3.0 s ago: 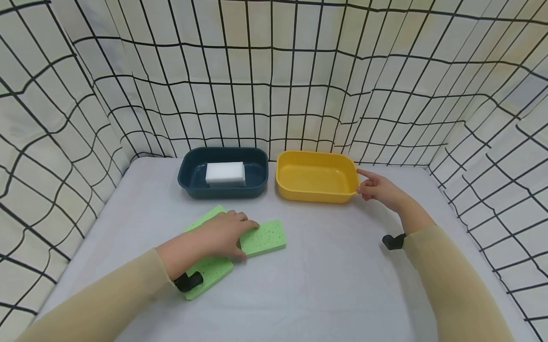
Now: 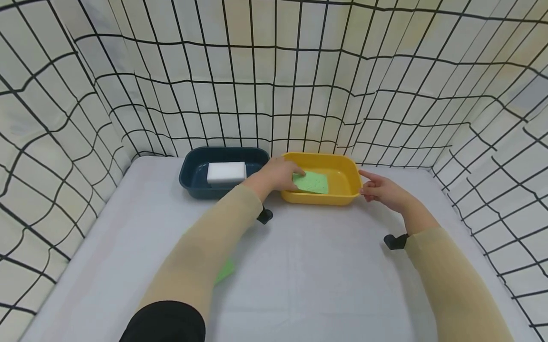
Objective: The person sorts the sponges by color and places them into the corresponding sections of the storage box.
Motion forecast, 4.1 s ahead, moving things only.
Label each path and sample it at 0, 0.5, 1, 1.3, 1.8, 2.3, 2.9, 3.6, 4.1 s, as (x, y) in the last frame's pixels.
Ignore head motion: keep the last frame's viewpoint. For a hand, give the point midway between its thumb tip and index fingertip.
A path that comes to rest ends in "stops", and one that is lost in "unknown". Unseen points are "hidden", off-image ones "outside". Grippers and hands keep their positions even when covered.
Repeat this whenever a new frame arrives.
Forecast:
green sponge: (223, 272) (223, 272) (223, 272) (223, 272) (223, 272) (223, 272) (223, 272) (195, 282) (203, 271)
left hand: (290, 181) (289, 180) (290, 177) (286, 178) (257, 199) (213, 241) (188, 273) (196, 282) (202, 270)

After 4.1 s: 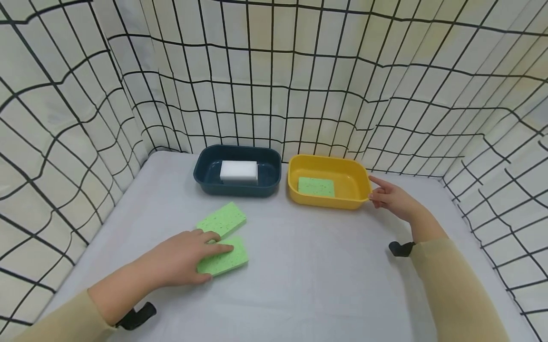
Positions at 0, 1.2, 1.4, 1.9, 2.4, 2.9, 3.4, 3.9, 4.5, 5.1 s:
green sponge: (222, 257) (289, 199) (301, 189) (317, 175) (323, 177) (322, 180) stops
left hand: (213, 262) (270, 206) (282, 196) (297, 180) (305, 181) (304, 182) (303, 179) (285, 177) (240, 197) (208, 214)

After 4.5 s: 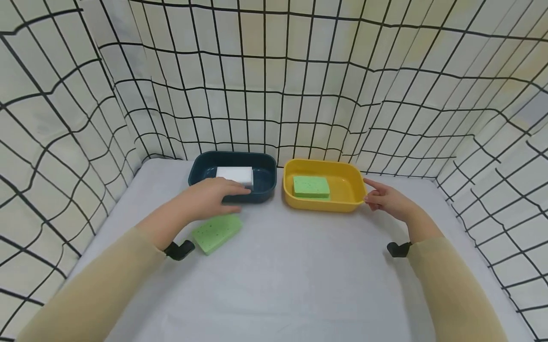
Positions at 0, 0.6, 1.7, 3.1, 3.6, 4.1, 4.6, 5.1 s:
green sponge: (216, 232) (216, 232) (221, 229) (275, 195) (311, 177) (324, 178) (334, 187) (334, 186)
left hand: (236, 202) (204, 220) (212, 233) (257, 201) (294, 183) (307, 184) (318, 193) (307, 186)

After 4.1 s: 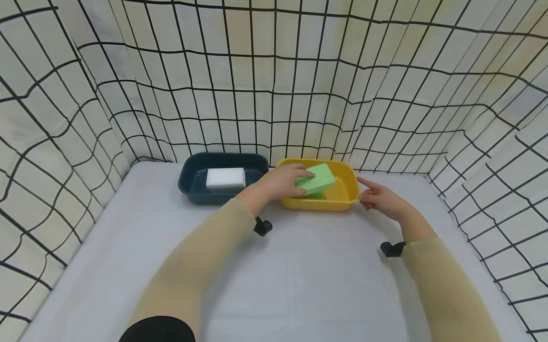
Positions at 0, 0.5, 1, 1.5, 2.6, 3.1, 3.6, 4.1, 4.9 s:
green sponge: (314, 180) (324, 189) (323, 188) (326, 187) (327, 186) (330, 187) (329, 189) (324, 181) (317, 167)
left hand: (300, 184) (311, 193) (300, 186) (304, 185) (311, 181) (317, 184) (317, 187) (304, 179) (294, 165)

